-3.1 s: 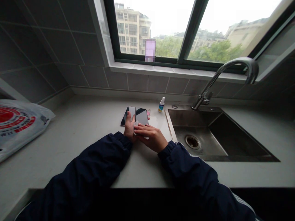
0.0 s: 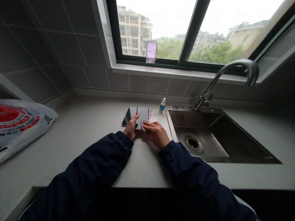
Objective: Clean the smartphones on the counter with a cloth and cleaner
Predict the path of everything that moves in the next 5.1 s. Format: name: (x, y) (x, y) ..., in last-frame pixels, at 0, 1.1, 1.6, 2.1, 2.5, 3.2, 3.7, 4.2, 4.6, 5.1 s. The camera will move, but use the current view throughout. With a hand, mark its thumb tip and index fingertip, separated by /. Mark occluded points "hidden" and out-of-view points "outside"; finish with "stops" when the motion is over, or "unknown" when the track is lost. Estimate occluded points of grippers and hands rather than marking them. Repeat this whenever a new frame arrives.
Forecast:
right hand: (148, 131)/(140, 126) (147, 130)/(140, 125) (148, 128)/(142, 123) (147, 129)/(142, 123) (147, 129)/(142, 125) (148, 125)/(146, 123) (149, 123)/(147, 124) stops

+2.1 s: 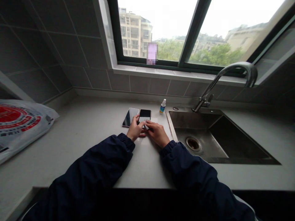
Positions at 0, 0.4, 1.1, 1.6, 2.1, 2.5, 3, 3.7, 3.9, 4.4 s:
pink-backed smartphone: (130, 117) (130, 117) (130, 117) (130, 117) (131, 117) (129, 114) (136, 115) (147, 127) stops
small gray cleaning cloth: (147, 125) (146, 126) (148, 126) (149, 125) (148, 126) (148, 126) (148, 125) (153, 117) (152, 117) (151, 116)
left hand: (146, 122)/(140, 114) (147, 122)/(140, 113) (135, 116)/(133, 111) (135, 121)/(126, 109) (134, 119)/(125, 113) (127, 113)/(125, 112) (133, 112)/(140, 111) (145, 118)/(153, 119) (146, 118)/(154, 120) (148, 119)/(153, 118)
right hand: (147, 130)/(143, 124) (147, 130)/(142, 126) (148, 126)/(147, 124) (149, 124)/(148, 125) (148, 125)/(147, 127) (148, 125)/(147, 127) (149, 123)/(148, 126) (153, 120)/(151, 114) (149, 123)/(150, 114) (147, 126)/(149, 113)

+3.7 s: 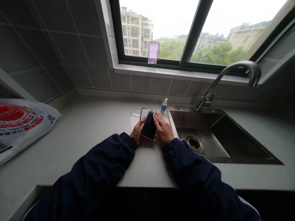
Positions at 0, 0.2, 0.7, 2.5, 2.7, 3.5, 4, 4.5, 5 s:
pink-backed smartphone: (149, 126) (150, 126) (150, 126) (142, 120) (141, 119) (148, 119) (152, 125) (150, 125) (147, 120)
small gray cleaning cloth: (155, 116) (153, 117) (153, 115) (139, 122) (138, 121) (145, 114) (153, 111) (155, 112) (151, 114)
left hand: (146, 117)/(155, 119) (147, 117)/(155, 120) (150, 118)/(155, 117) (128, 113)/(143, 113) (127, 112)/(144, 113) (140, 115)/(151, 115) (149, 120)/(152, 115) (148, 119)/(153, 113) (142, 115)/(148, 111)
right hand: (154, 119)/(153, 113) (150, 122)/(151, 114) (148, 125)/(151, 112) (139, 141)/(134, 126) (139, 142)/(135, 126) (142, 133)/(141, 117) (149, 124)/(150, 111) (151, 122)/(154, 109) (149, 124)/(147, 113)

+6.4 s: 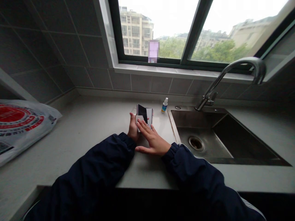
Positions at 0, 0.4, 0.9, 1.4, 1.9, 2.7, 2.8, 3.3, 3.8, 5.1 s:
pink-backed smartphone: (142, 117) (147, 119) (152, 124) (151, 122) (141, 117) (151, 128) (151, 129) (153, 129) (151, 123) (140, 117)
small gray cleaning cloth: (140, 120) (144, 115) (151, 112) (149, 112) (139, 121) (155, 112) (155, 111) (159, 114) (159, 113) (139, 123)
left hand: (130, 113)/(148, 117) (136, 115)/(151, 115) (147, 116)/(155, 112) (147, 118)/(153, 112) (135, 114)/(147, 115) (151, 119)/(157, 117) (152, 120)/(158, 118) (154, 123)/(159, 117) (147, 117)/(155, 115) (130, 112)/(141, 110)
right hand: (135, 151)/(137, 122) (138, 140)/(140, 118) (146, 127)/(149, 111) (143, 131)/(146, 113) (141, 138)/(134, 127) (155, 121)/(152, 111) (156, 120)/(152, 112) (162, 116)/(159, 111) (159, 117)/(158, 109) (143, 137)/(135, 131)

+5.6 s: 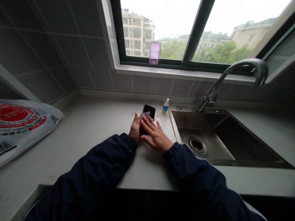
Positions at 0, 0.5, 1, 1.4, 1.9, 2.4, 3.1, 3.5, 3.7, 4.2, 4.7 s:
pink-backed smartphone: (147, 118) (152, 125) (150, 121) (146, 120) (142, 120) (142, 119) (148, 119) (148, 120) (148, 120) (151, 123) (151, 127)
small gray cleaning cloth: (145, 116) (157, 110) (148, 113) (140, 122) (142, 122) (144, 122) (143, 122) (143, 123) (143, 124) (151, 118) (152, 115)
left hand: (137, 112)/(150, 112) (147, 116)/(156, 113) (138, 113)/(151, 113) (132, 112)/(147, 112) (129, 112)/(144, 112) (130, 113)/(146, 113) (136, 114)/(152, 114) (136, 114)/(152, 115) (137, 114)/(152, 115) (141, 114)/(152, 113) (148, 117)/(155, 114)
right hand: (141, 137)/(140, 119) (149, 126)/(155, 109) (141, 136)/(143, 117) (142, 136)/(136, 125) (143, 135)/(138, 128) (147, 132)/(140, 128) (144, 133)/(140, 130) (145, 133)/(141, 132) (144, 134)/(141, 133) (149, 127)/(150, 115) (152, 124)/(153, 110)

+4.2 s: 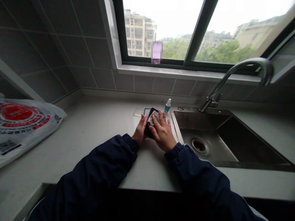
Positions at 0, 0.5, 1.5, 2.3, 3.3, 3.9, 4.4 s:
pink-backed smartphone: (153, 123) (153, 127) (153, 126) (149, 120) (147, 120) (147, 115) (153, 112)
small gray cleaning cloth: (153, 118) (154, 116) (157, 117) (151, 118) (148, 123) (155, 123) (164, 122)
left hand: (143, 114)/(154, 114) (149, 118)/(157, 115) (152, 119)/(158, 115) (141, 112)/(151, 113) (138, 112)/(150, 111) (141, 113)/(145, 112) (143, 116)/(137, 110)
right hand: (151, 127)/(151, 115) (154, 124)/(155, 110) (159, 120)/(160, 110) (150, 126)/(153, 113) (148, 135)/(142, 124) (155, 127)/(151, 119) (157, 121)/(158, 120)

